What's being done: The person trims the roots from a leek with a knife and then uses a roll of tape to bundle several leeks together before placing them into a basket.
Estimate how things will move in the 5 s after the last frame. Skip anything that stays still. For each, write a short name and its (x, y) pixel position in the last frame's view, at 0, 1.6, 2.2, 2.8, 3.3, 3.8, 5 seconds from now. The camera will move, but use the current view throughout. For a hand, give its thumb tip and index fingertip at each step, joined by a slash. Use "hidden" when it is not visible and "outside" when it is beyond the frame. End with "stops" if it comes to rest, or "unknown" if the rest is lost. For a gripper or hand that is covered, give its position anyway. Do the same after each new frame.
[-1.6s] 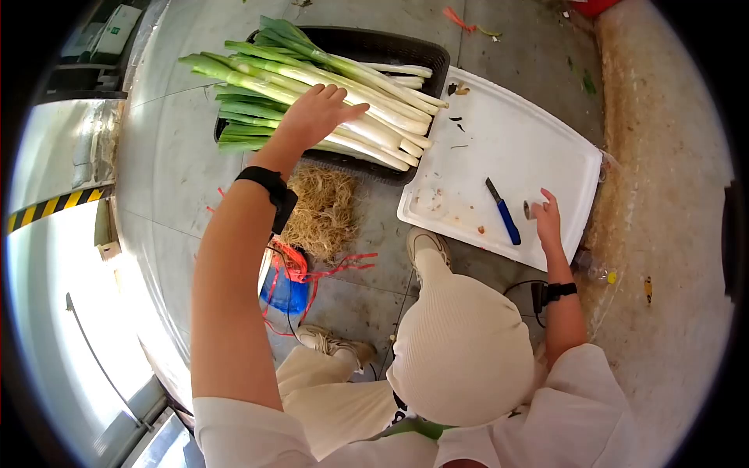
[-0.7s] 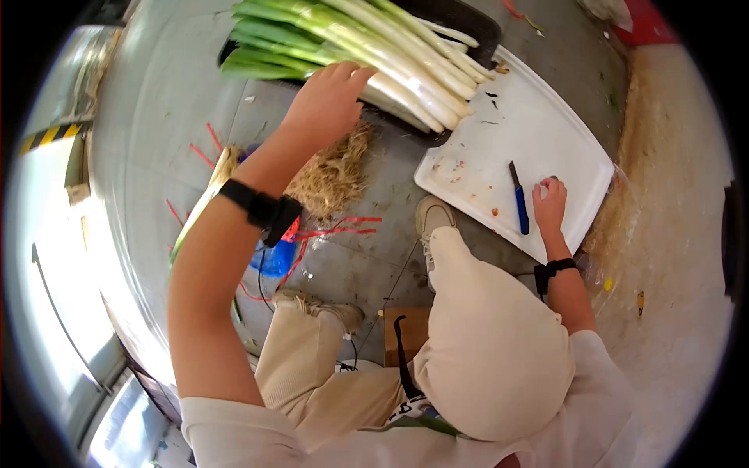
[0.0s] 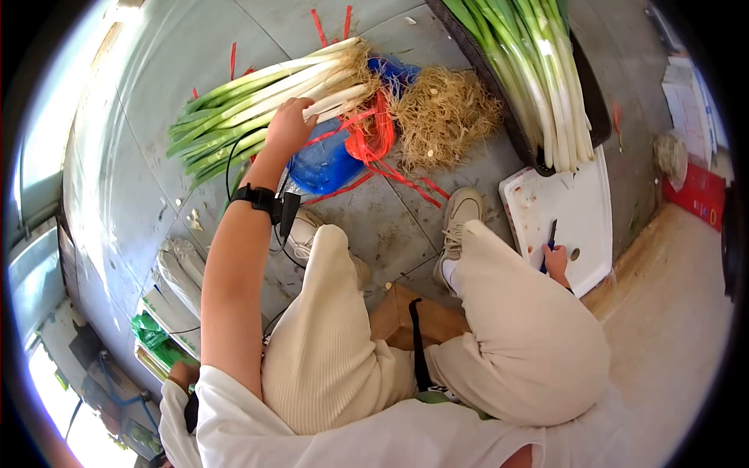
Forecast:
left hand: (315, 111)/(310, 98) (400, 114)/(387, 112) (409, 305)/(411, 251) unknown

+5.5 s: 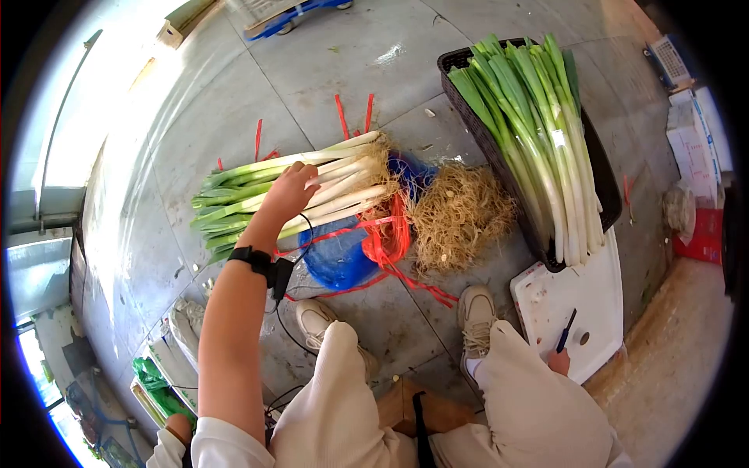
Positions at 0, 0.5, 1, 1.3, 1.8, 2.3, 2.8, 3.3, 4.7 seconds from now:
blue-handled knife: (565, 333) (565, 335) (563, 346) (557, 355) (559, 283) (554, 226) (478, 249) (496, 221) (522, 239)
slender leek: (293, 191) (302, 254) (365, 290) (401, 286) (408, 267) (421, 275) (408, 287) (408, 288) (418, 263)
left hand: (318, 183)/(315, 173) (341, 244)/(333, 240) (409, 294)/(392, 281) (432, 283)/(420, 278) (443, 255)/(437, 261) (455, 261)/(444, 266) (456, 305)/(443, 278) (454, 303)/(442, 278) (463, 256)/(458, 242)
right hand: (554, 349)/(558, 351) (558, 350)/(559, 353) (560, 352)/(552, 361) (552, 358)/(546, 361) (552, 296)/(543, 307) (528, 263)/(529, 244) (488, 289)/(501, 254) (502, 261)/(511, 259) (533, 253)/(510, 267)

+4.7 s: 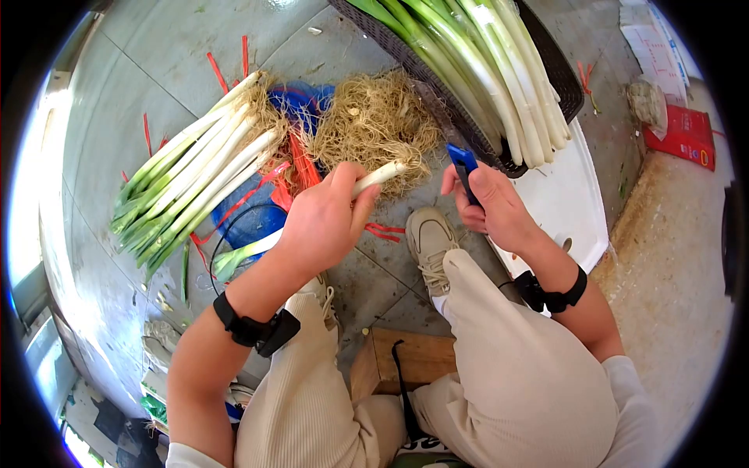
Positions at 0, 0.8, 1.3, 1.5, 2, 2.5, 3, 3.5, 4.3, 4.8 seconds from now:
blue-handled knife: (455, 146) (417, 186) (406, 187) (407, 187) (408, 184) (408, 184) (409, 184) (407, 184) (405, 183) (416, 182)
slender leek: (316, 215) (298, 221) (302, 230) (304, 228) (303, 225) (302, 226) (303, 225) (301, 226) (301, 225) (306, 229)
left hand: (374, 190)/(363, 172) (365, 177)/(355, 178) (378, 185)/(364, 180) (382, 191)/(366, 181) (383, 198)/(361, 184) (382, 185)/(364, 180) (383, 181)/(364, 179) (381, 181)/(360, 187) (382, 176)/(358, 191) (374, 184)/(365, 165)
right hand: (472, 166)/(445, 189) (418, 186)/(430, 218) (405, 194)/(422, 214) (406, 194)/(423, 212) (408, 192)/(423, 208) (408, 192)/(423, 208) (407, 190)/(421, 205) (406, 192)/(423, 206) (403, 190)/(419, 207) (413, 183)/(426, 212)

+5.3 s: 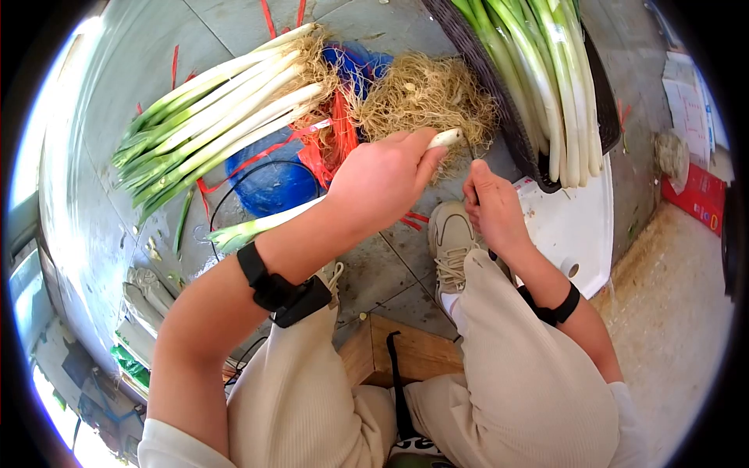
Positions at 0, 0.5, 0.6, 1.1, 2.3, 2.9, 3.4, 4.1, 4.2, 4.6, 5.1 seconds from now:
blue-handled knife: (475, 161) (451, 133) (454, 161) (464, 133) (508, 171) (509, 150) (430, 178) (459, 154) (463, 158) (470, 167) (464, 165)
slender leek: (344, 191) (335, 182) (336, 180) (332, 162) (368, 188) (348, 186) (349, 194) (344, 194) stops
left hand: (439, 153)/(428, 138) (426, 127)/(414, 121) (430, 134)/(421, 123) (410, 155)/(396, 129) (444, 167)/(437, 153) (422, 158)/(408, 152) (412, 155)/(407, 139) (429, 162)/(411, 142) (430, 162)/(414, 140) (425, 170)/(420, 147) (427, 170)/(416, 148)
right hand: (474, 159)/(472, 201) (456, 126)/(456, 168) (457, 120)/(456, 162) (461, 133)/(464, 175) (460, 177)/(471, 150) (488, 162)/(482, 170) (427, 180)/(436, 199) (457, 159)/(454, 177) (461, 161)/(462, 181) (467, 171)/(473, 191) (464, 171)/(470, 198)

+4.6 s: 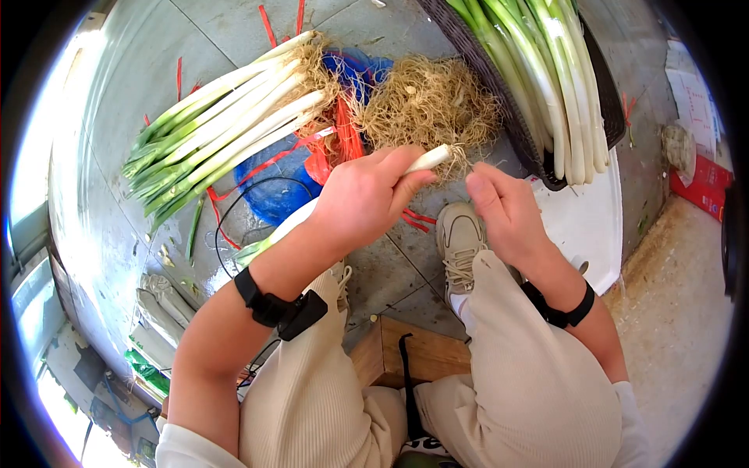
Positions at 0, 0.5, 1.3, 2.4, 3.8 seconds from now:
left hand: (425, 174)/(420, 152) (427, 175)/(416, 153) (431, 171)/(417, 155) (427, 167)/(415, 152) (400, 191)/(389, 170)
right hand: (466, 174)/(474, 193) (463, 174)/(471, 200) (464, 173)/(466, 198) (466, 171)/(471, 201) (461, 169)/(469, 179)

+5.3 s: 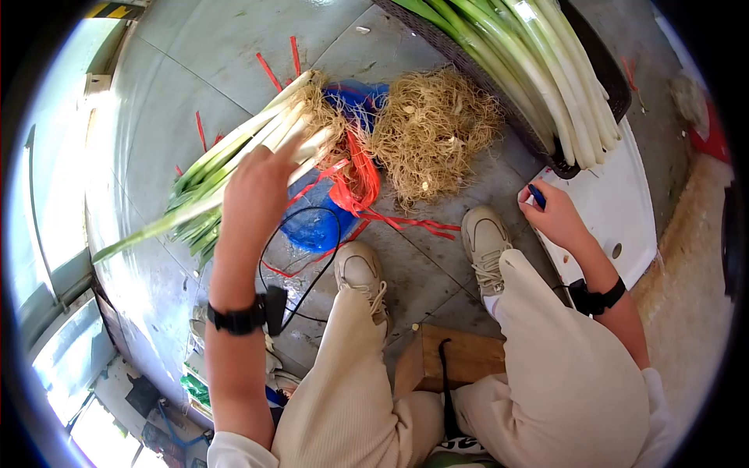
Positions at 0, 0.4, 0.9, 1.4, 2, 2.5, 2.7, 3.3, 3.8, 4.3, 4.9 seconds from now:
blue-handled knife: (532, 192) (535, 199) (535, 200) (534, 201) (534, 203) (534, 196) (533, 196) (532, 186) (535, 177) (497, 180) (433, 203)
slender leek: (225, 194) (235, 173) hidden hidden hidden hidden hidden hidden hidden hidden hidden
thick leek: hidden (266, 190) (266, 190) (268, 187) (271, 196) (285, 202) (294, 199) (341, 200) (320, 241) (313, 248) (336, 244)
left hand: (295, 165)/(301, 133) (272, 146)/(270, 124) (308, 159)/(299, 148) (308, 155)/(298, 143) (309, 166)/(297, 146) (334, 188)/(319, 169) (341, 181)/(331, 169) (413, 188)/(384, 163) (397, 174)/(397, 180) (405, 206)/(387, 192) (409, 189)/(385, 187)
right hand: (524, 204)/(528, 200) (528, 210)/(531, 205) (528, 211)/(532, 205) (527, 212)/(530, 206) (528, 214)/(531, 208) (527, 207)/(530, 201) (526, 206)/(529, 198) (513, 197)/(519, 181) (515, 191)/(515, 178) (491, 177)/(487, 180) (430, 214)/(433, 198)

